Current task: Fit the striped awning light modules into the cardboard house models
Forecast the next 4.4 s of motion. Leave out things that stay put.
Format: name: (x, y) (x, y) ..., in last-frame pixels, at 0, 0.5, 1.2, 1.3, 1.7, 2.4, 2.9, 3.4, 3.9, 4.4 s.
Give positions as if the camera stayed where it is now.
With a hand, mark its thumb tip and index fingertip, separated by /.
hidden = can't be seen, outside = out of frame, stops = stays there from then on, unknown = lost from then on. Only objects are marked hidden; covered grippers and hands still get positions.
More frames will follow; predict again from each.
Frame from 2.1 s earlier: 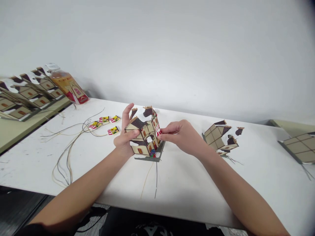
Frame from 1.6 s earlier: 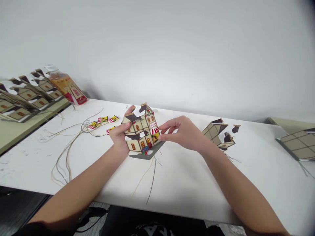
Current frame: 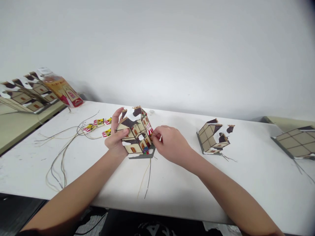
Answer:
cardboard house model: (136, 134) (135, 133) (135, 133) (135, 133) (135, 131) (134, 131) (132, 130) (132, 129) (135, 132) (135, 132)
left hand: (129, 127)/(123, 109) (127, 126)/(121, 110) (126, 126)/(121, 110) (125, 126)/(120, 111) (124, 124)/(121, 110) (123, 126)/(116, 108) (123, 127)/(114, 106) (120, 124)/(116, 107) (123, 124)/(124, 107) (122, 123)/(125, 107)
right hand: (157, 137)/(156, 142) (156, 135)/(156, 140) (157, 134)/(155, 139) (157, 133)/(155, 139) (159, 134)/(155, 138) (161, 136)/(158, 141) (165, 136)/(163, 142) (169, 133)/(166, 140) (176, 128)/(173, 135) (182, 124)/(181, 133)

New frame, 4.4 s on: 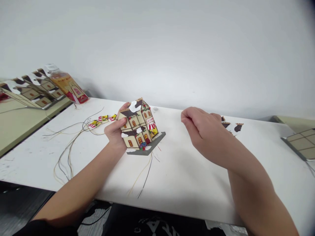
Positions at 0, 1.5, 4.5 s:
cardboard house model: (140, 128) (142, 132) outside
striped awning light module: (153, 128) (154, 134) hidden
left hand: (126, 118)/(130, 103) (133, 123)/(135, 103) (102, 114)/(71, 85)
right hand: (188, 119)/(187, 129) (202, 102)/(196, 90) (222, 112)/(225, 84)

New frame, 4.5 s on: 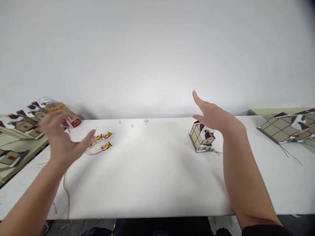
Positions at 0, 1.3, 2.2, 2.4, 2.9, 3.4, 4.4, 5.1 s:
cardboard house model: (202, 137) (199, 135) (175, 139) (161, 145) (165, 142) stops
striped awning light module: (106, 146) (106, 147) (112, 78) (137, 92) (129, 89) (133, 82) (151, 101) (157, 120)
left hand: (96, 134)/(69, 115) (107, 152)/(102, 146) (119, 91)/(121, 79) (139, 107)/(140, 89) (136, 99)/(144, 86) (110, 91)/(126, 75) (155, 112)/(157, 98) (155, 124)/(155, 128)
right hand: (196, 116)/(194, 94) (203, 119)/(203, 122) (158, 139)/(155, 140) (155, 139)/(156, 141) (159, 122)/(162, 111) (162, 132)/(165, 131) (172, 131)/(176, 131) (184, 128)/(187, 130)

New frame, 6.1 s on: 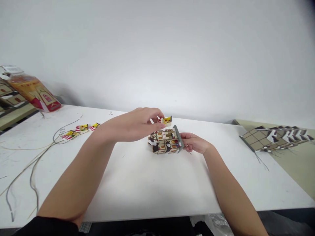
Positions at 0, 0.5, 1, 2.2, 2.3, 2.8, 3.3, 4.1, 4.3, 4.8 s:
striped awning light module: (166, 121) (167, 121) (173, 125) (172, 133) stops
left hand: (166, 123)/(163, 123) (169, 124)/(165, 122) (175, 127)/(171, 125) (173, 137)/(167, 136) (173, 137)/(167, 137) (173, 137)/(167, 136) (171, 134)/(168, 134) stops
right hand: (181, 144)/(174, 140) (185, 140)/(184, 141) (194, 138)/(193, 139) (207, 138)/(208, 139) (206, 138)/(207, 137) (183, 135)/(178, 134) (179, 142)/(176, 139) (176, 145)/(175, 139) (173, 147)/(175, 140) (171, 147)/(174, 140)

